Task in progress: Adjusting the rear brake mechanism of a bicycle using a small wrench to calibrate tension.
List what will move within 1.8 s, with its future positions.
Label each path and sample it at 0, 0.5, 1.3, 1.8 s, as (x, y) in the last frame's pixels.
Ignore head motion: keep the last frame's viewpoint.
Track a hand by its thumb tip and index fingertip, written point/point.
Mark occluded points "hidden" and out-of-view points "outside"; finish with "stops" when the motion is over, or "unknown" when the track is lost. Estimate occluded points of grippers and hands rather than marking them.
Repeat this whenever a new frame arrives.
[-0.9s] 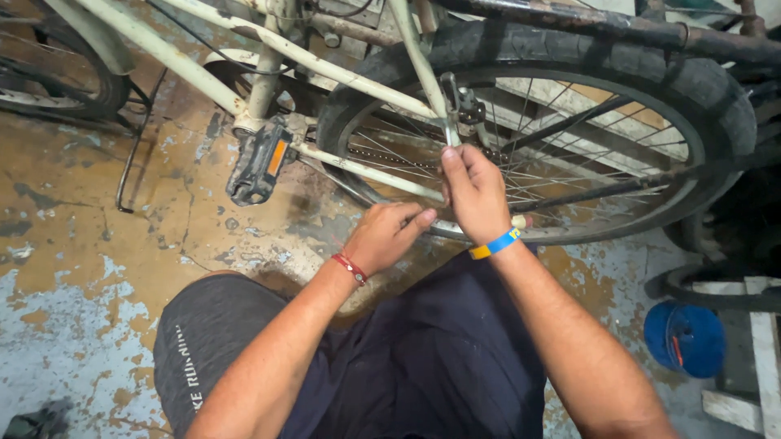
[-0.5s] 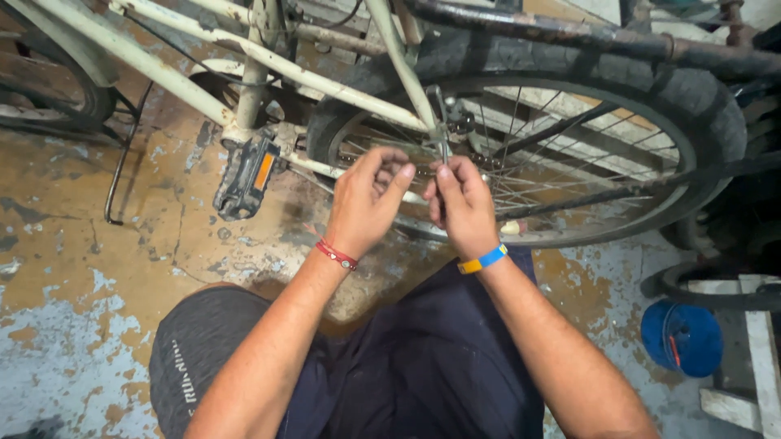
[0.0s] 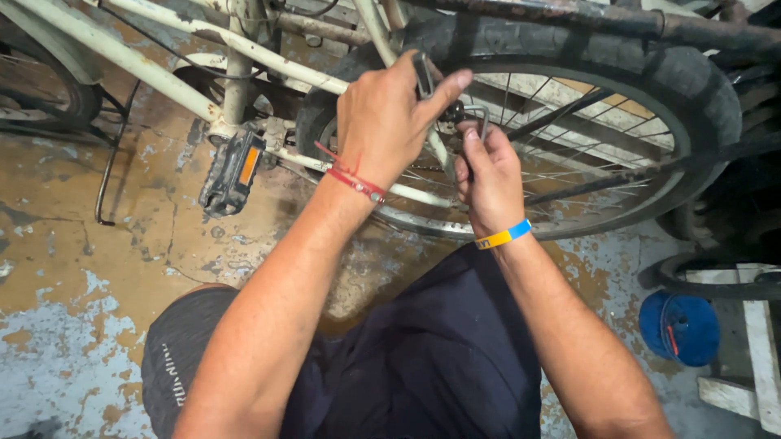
small L-shaped hex wrench: (483, 124) (484, 115) (411, 158) (463, 202)
left hand: (468, 77)/(419, 91) (470, 71)/(419, 85) (421, 170)/(424, 178) (473, 199)/(458, 223)
right hand: (470, 130)/(460, 131) (470, 125)/(456, 127) (426, 179)/(421, 204) (495, 201)/(488, 171)

